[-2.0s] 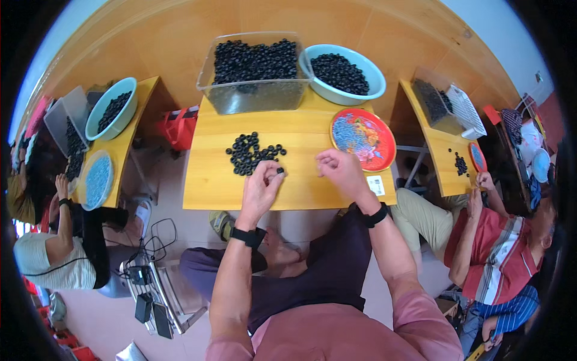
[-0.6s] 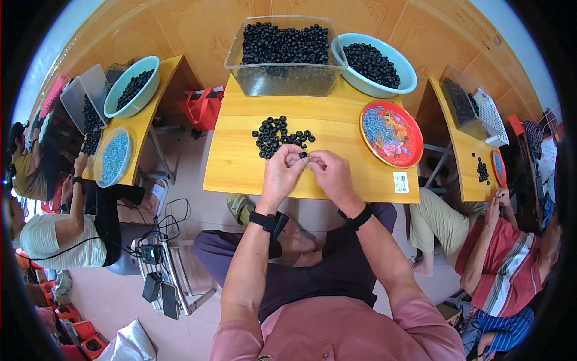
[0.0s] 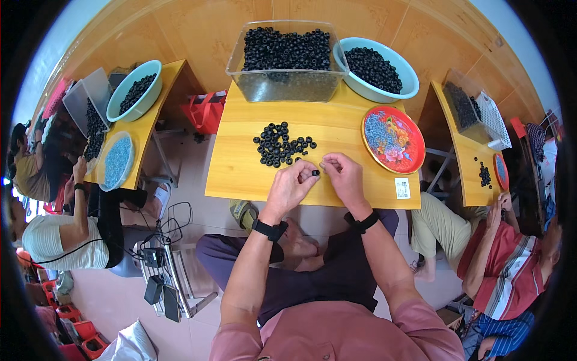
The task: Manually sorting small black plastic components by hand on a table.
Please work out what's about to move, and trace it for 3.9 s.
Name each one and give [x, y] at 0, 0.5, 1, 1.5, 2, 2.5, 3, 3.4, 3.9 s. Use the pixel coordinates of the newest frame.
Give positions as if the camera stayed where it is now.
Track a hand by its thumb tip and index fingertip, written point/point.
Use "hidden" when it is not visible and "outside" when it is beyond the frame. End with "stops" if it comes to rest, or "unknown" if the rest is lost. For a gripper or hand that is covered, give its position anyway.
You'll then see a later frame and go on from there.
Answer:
black plastic wheel: [315, 172] [311, 169] [312, 167] [304, 159] [308, 161] [310, 164] stops
small black plastic cap: hidden hidden hidden [307, 151] [313, 157] [315, 159] stops
left hand: [317, 177]/[311, 169] [312, 174]/[308, 166] [313, 171]/[308, 164] [307, 163]/[302, 157] [308, 165]/[304, 159] [311, 167]/[307, 162] stops
right hand: [324, 163]/[326, 159] [322, 166]/[324, 165] [317, 168]/[318, 164] [317, 153]/[312, 150] [318, 157]/[317, 154] [321, 160]/[318, 156] stops

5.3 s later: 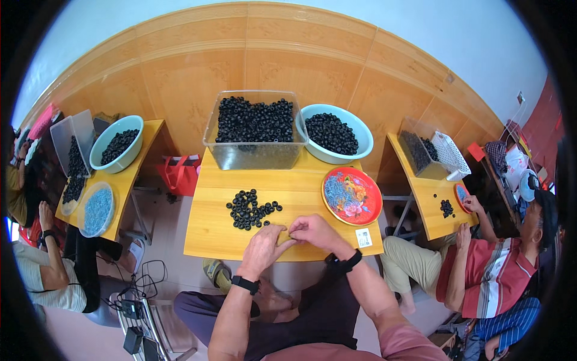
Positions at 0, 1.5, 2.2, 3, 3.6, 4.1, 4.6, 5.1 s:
left hand: [292, 240]/[283, 232] [281, 234]/[278, 226] [281, 234]/[277, 228] [281, 233]/[276, 227] [273, 226]/[270, 221] [284, 233]/[281, 227] [280, 229]/[274, 224] [282, 229]/[276, 223]
right hand: [293, 232]/[292, 230] [286, 226]/[285, 223] [350, 211]/[347, 211] [323, 214]/[322, 210] [279, 229]/[279, 226] [289, 221]/[288, 222] [285, 225]/[285, 224] [284, 225]/[284, 222]

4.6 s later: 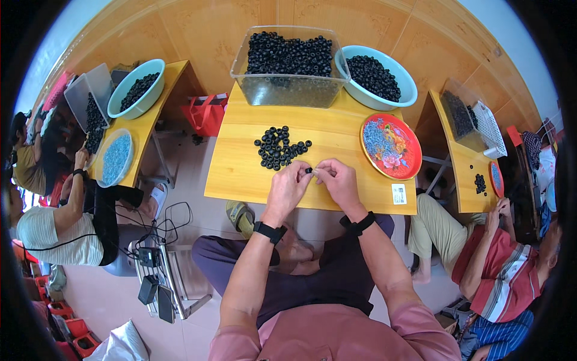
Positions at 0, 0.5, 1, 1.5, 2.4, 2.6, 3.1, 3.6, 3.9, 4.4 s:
black plastic wheel: [308, 170] [311, 170] [287, 155] [283, 154] [292, 159] [303, 165] [311, 170] stops
small black plastic cap: hidden hidden hidden hidden hidden [311, 157] [318, 163] [318, 170] stops
left hand: [311, 174]/[305, 168] [313, 174]/[307, 167] [290, 159]/[285, 153] [287, 157]/[280, 153] [295, 163]/[290, 157] [304, 170]/[300, 164] [311, 174]/[306, 170] stops
right hand: [316, 170]/[317, 169] [316, 170]/[316, 166] [319, 159]/[319, 156] [303, 157]/[299, 155] [307, 161]/[304, 157] [314, 159]/[311, 154] [320, 164]/[317, 161] [321, 172]/[320, 166] stops

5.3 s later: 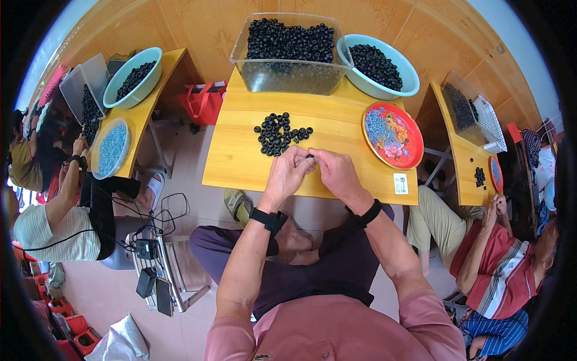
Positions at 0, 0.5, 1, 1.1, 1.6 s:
black plastic wheel: [309, 157] [313, 158] [318, 166] [320, 166] hidden
left hand: [311, 160]/[308, 158] [317, 163]/[309, 153] [325, 172]/[313, 161] [326, 172]/[314, 163] [322, 175]/[312, 170]
right hand: [317, 157]/[312, 153] [320, 155]/[320, 151] [322, 163]/[323, 162] [323, 164]/[324, 163] [319, 168]/[320, 166]

